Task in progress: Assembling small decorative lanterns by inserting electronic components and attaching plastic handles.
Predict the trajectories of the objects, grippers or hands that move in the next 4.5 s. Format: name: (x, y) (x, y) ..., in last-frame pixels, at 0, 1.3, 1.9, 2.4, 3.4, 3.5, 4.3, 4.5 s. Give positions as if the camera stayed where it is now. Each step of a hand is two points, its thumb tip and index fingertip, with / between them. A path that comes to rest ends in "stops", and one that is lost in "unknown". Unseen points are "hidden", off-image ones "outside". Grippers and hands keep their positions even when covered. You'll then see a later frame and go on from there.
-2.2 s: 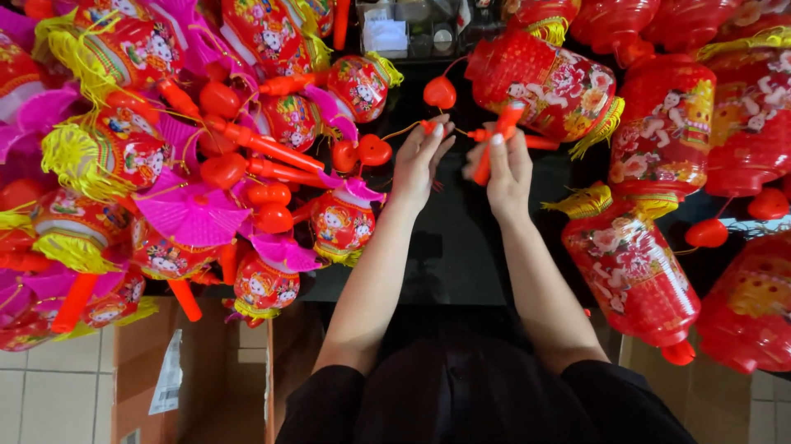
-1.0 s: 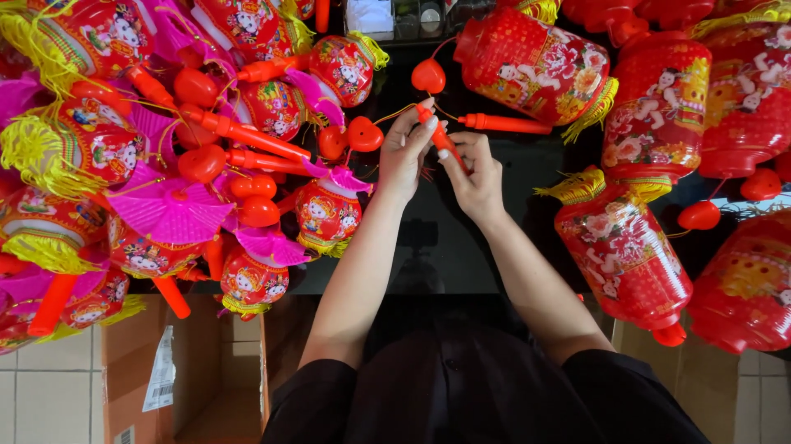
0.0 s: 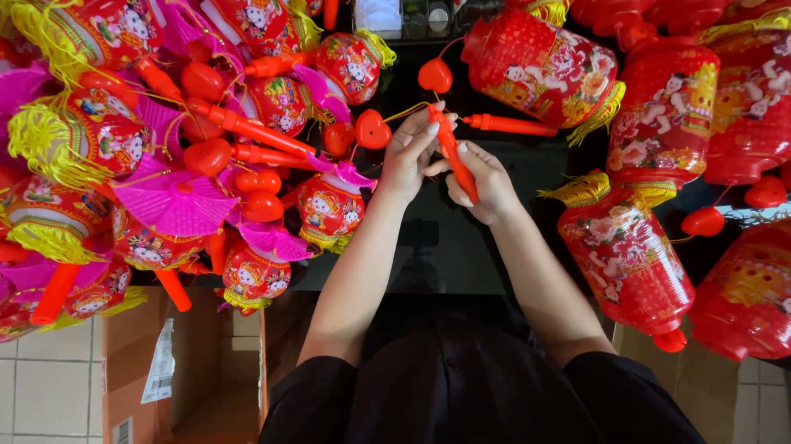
left hand: (438, 126)/(443, 106) (439, 131)/(440, 110) (437, 132)/(439, 116) (441, 130)/(433, 125) (447, 137)/(441, 121) (447, 138)/(441, 122) (444, 136)/(440, 122) (460, 163)/(461, 150)
right hand: (460, 146)/(439, 141) (446, 162)/(449, 156) (454, 157)/(437, 158) (427, 175)/(441, 148) (450, 158)/(435, 161) (451, 158)/(436, 162) (454, 153)/(435, 160) (464, 151)/(445, 148)

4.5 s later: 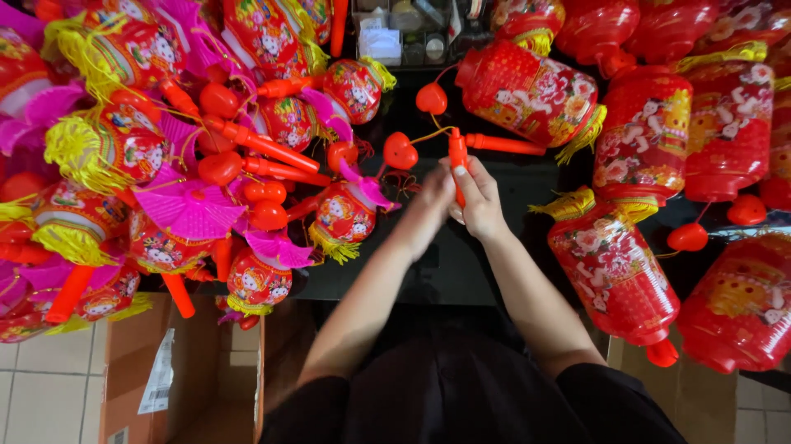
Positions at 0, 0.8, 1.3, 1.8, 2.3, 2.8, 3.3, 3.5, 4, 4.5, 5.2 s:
small round red lantern with pink roof: (345, 216) (437, 224) (426, 245) (402, 213) (404, 214) (412, 249) (417, 256) (417, 253) (398, 228) (361, 209) (361, 209)
red plastic lantern handle: (459, 166) (481, 225) (527, 196) (469, 208) (465, 208) (481, 226) (475, 257) (470, 256) (470, 213) (476, 202) (473, 205)
left hand: (456, 177)/(457, 166) (418, 243)/(412, 202) (433, 268)/(432, 219) (403, 201)/(399, 191) (406, 204)/(402, 195) (419, 271)/(403, 217) (408, 281)/(413, 274) (411, 285)/(415, 271) (413, 233)/(387, 212) (466, 260)/(455, 230) (471, 185)/(483, 175)
right hand: (460, 167)/(443, 164) (472, 245)/(474, 210) (523, 207)/(515, 173) (476, 190)/(450, 188) (469, 190)/(445, 190) (460, 231)/(461, 202) (464, 276)/(458, 262) (459, 277)/(453, 259) (468, 213)/(457, 195) (483, 196)/(462, 207) (479, 201)/(464, 217)

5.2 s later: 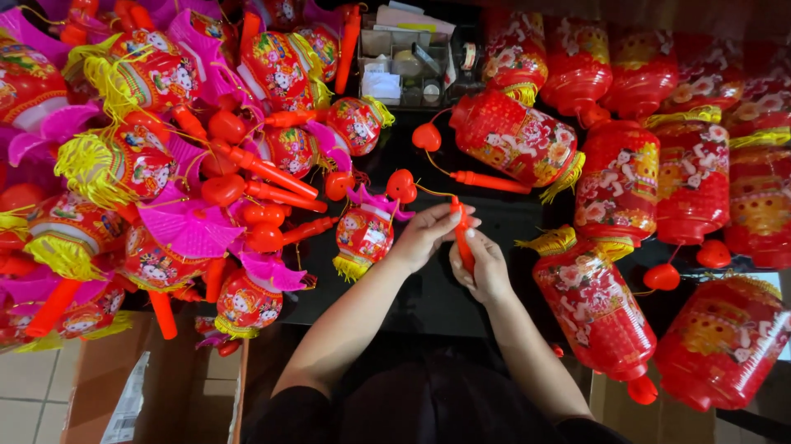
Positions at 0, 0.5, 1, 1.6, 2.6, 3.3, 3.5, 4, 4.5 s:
left hand: (461, 215)/(473, 206) (440, 204)/(451, 193) (443, 203)/(454, 194) (445, 206)/(457, 199) (442, 204)/(452, 195) (437, 200)/(445, 191) stops
right hand: (469, 231)/(454, 245) (466, 245)/(476, 227) (470, 244)/(484, 244) (481, 245)/(482, 259) (489, 243)/(489, 255) (487, 239)/(477, 247) (482, 243)/(481, 245) (479, 244)/(481, 258) (484, 245)/(479, 256)

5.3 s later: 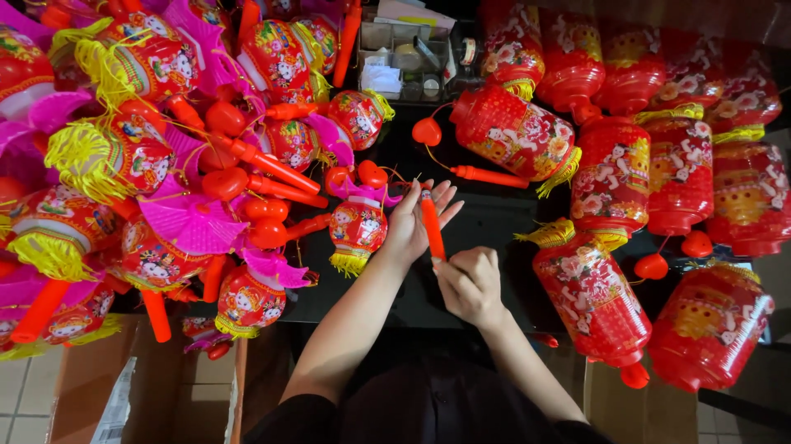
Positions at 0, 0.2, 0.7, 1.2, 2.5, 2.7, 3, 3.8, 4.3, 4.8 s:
red plastic lantern handle: (433, 228) (430, 233) (468, 214) (484, 215) (442, 219) (444, 219) (480, 232) (453, 220) stops
blue and white battery: (426, 195) (424, 199) (428, 206) (422, 205) hidden hidden (461, 206) stops
blue and white battery: hidden hidden (425, 228) (446, 282) stops
left hand: (416, 181)/(432, 183) (416, 182)/(431, 184) (423, 184)/(440, 187) (419, 180)/(435, 184) (434, 182)/(438, 175) (440, 185)/(441, 177) (440, 200)/(440, 180) (424, 188)/(430, 181) (432, 197)/(433, 180) (431, 196)/(432, 179)
right hand: (441, 264)/(437, 263) (435, 265)/(427, 264) (493, 200)/(484, 188) (487, 219)/(483, 203) (442, 210)/(440, 202) (443, 211)/(443, 206) (476, 233)/(480, 213) (454, 229)/(464, 226) (455, 233)/(461, 228) (448, 233)/(460, 227)

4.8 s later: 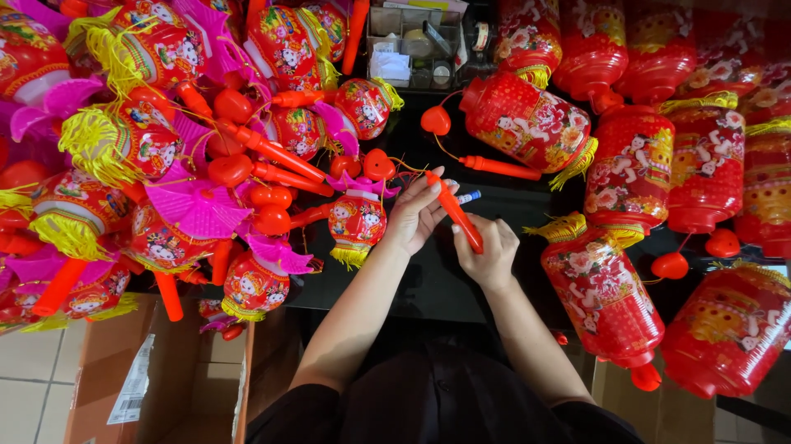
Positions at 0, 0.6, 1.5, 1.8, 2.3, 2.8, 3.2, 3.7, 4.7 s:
small round red lantern with pink roof: (357, 218) (357, 218) (357, 218) (357, 218) (357, 218) (357, 218) (361, 231) (457, 289) (338, 312)
red plastic lantern handle: (456, 215) (457, 212) (457, 206) (459, 207) (461, 209) (459, 210) (483, 212) (554, 259) (372, 252)
left hand: (439, 187)/(440, 170) (438, 187)/(441, 169) (438, 186)/(439, 169) (440, 187)/(442, 169) (444, 195)/(446, 172) (443, 195)/(446, 173) (466, 247)/(458, 196) (416, 328)/(381, 205) (335, 348)/(300, 299)
right hand: (455, 225)/(467, 219) (457, 223)/(466, 216) (461, 215)/(466, 214) (457, 219)/(469, 213) (457, 219)/(471, 209) (449, 226)/(465, 207) (480, 221)/(489, 206) (545, 268)/(533, 236) (378, 284)/(368, 261)

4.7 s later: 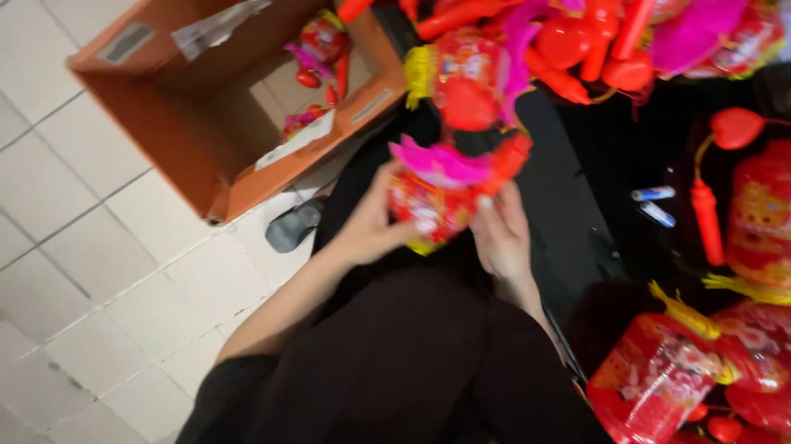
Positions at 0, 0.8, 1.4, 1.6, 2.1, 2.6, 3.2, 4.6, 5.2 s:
small round red lantern with pink roof: (433, 197) (282, 112) (295, 131) stops
small round red lantern with pink roof: (735, 31) (735, 31) (735, 31) (735, 31) (700, 56) outside (746, 187) (748, 109) (732, 110)
red plastic lantern handle: (559, 80) (559, 80) (559, 80) (559, 80) hidden hidden (618, 139) (563, 150) (565, 141)
left hand: (425, 229)/(416, 161) (285, 138)/(269, 138) (486, 185)/(501, 178) (543, 143)/(563, 120) (508, 118)/(527, 69) (596, 92)/(611, 75) (641, 188)/(668, 103) (612, 149)/(626, 82) (598, 145)/(639, 60)
right hand: (485, 199)/(490, 171) (286, 150)/(301, 121) (654, 42)/outside (606, 66)/outside (623, 82)/(675, 10) (725, 104)/outside (643, 204)/(651, 152) (651, 162)/(648, 153) (686, 162)/(665, 164)

